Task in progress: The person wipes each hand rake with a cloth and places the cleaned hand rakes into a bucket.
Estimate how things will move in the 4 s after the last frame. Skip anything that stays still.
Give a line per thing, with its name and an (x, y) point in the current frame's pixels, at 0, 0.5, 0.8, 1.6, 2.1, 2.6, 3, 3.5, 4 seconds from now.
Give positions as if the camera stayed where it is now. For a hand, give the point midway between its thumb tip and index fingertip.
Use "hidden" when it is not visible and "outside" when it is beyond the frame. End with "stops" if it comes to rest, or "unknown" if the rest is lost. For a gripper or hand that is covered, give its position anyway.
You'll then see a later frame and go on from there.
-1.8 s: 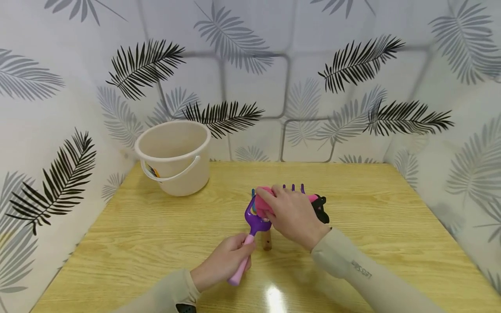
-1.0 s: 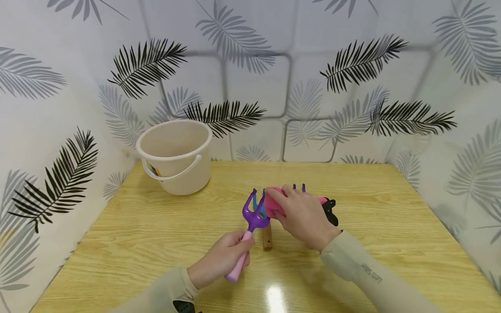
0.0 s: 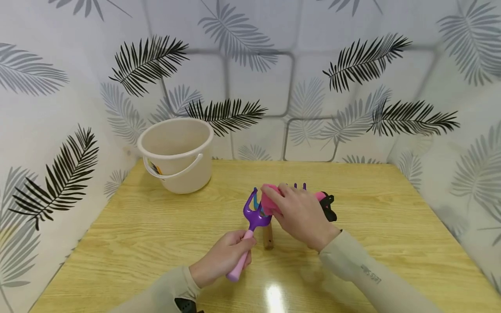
pink cloth with black trim: (270, 201) (265, 210) (269, 204) (263, 212) (256, 211) (263, 205) (256, 204) (255, 202) (255, 220)
right hand: (266, 197) (260, 205) (266, 201) (261, 207) (255, 205) (259, 200) (252, 199) (251, 196) (253, 214)

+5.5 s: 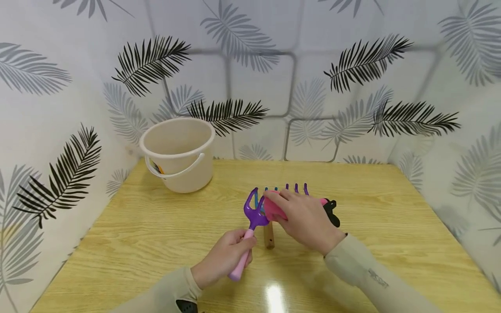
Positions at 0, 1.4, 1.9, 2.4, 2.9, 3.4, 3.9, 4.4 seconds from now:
pink cloth with black trim: (274, 209) (269, 201) (264, 200) (253, 205) (256, 196) (259, 198) (263, 203) (268, 212)
right hand: (269, 202) (267, 195) (265, 192) (252, 196) (257, 193) (257, 193) (261, 196) (266, 204)

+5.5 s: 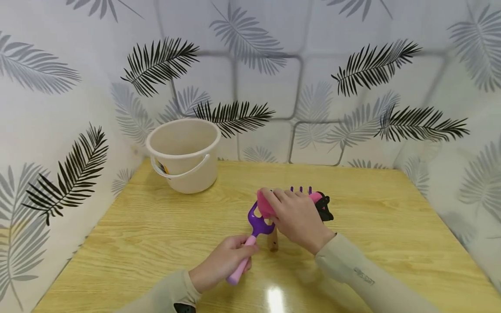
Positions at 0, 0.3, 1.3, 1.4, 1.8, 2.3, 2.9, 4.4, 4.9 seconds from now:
pink cloth with black trim: (266, 204) (273, 194) (260, 207) (259, 211) (269, 218) (269, 217) (275, 212) (267, 214) (259, 216)
right hand: (265, 198) (270, 190) (257, 201) (258, 204) (268, 211) (267, 210) (274, 204) (268, 205) (260, 209)

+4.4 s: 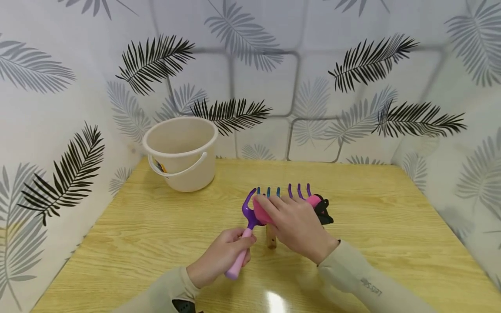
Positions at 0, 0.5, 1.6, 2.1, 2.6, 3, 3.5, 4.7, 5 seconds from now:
pink cloth with black trim: (264, 211) (256, 214) (266, 214) (265, 214) (275, 210) (277, 206) (280, 196) (266, 205) (259, 208)
left hand: (258, 233) (259, 235) (260, 237) (262, 235) (263, 236) (262, 237) (260, 236) (254, 224) (252, 224)
right hand: (265, 203) (257, 206) (266, 206) (264, 205) (275, 202) (274, 199) (277, 192) (261, 197) (256, 202)

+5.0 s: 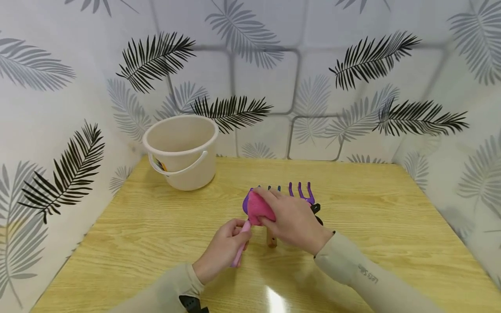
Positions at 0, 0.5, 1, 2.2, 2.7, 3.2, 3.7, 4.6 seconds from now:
pink cloth with black trim: (260, 207) (277, 190) (269, 196) (252, 205) (256, 191) (241, 211) (256, 191) (258, 207)
left hand: (253, 223) (252, 223) (252, 225) (256, 231) (253, 231) (254, 238) (254, 231) (254, 228)
right hand: (257, 201) (273, 185) (265, 191) (250, 196) (250, 188) (241, 205) (252, 187) (254, 199)

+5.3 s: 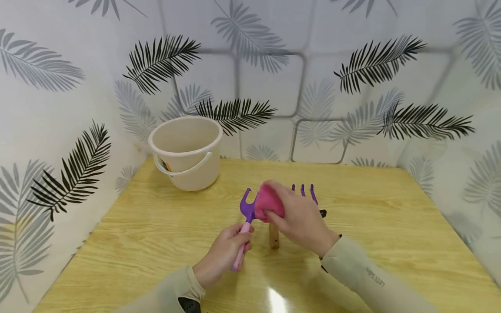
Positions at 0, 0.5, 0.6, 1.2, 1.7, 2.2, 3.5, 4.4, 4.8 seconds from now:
purple hand rake with pink handle: (247, 223) (250, 227) (249, 227) (249, 230) (250, 226) (252, 228) (255, 230) (254, 235) (256, 235)
pink cloth with black trim: (268, 203) (273, 198) (272, 196) (272, 194) (265, 199) (269, 202) (264, 199) (247, 217) (242, 203)
left hand: (256, 228) (256, 230) (257, 229) (255, 231) (256, 232) (258, 233) (260, 234) stops
right hand: (264, 194) (269, 190) (268, 189) (268, 188) (260, 195) (265, 197) (260, 194) (249, 209) (246, 199)

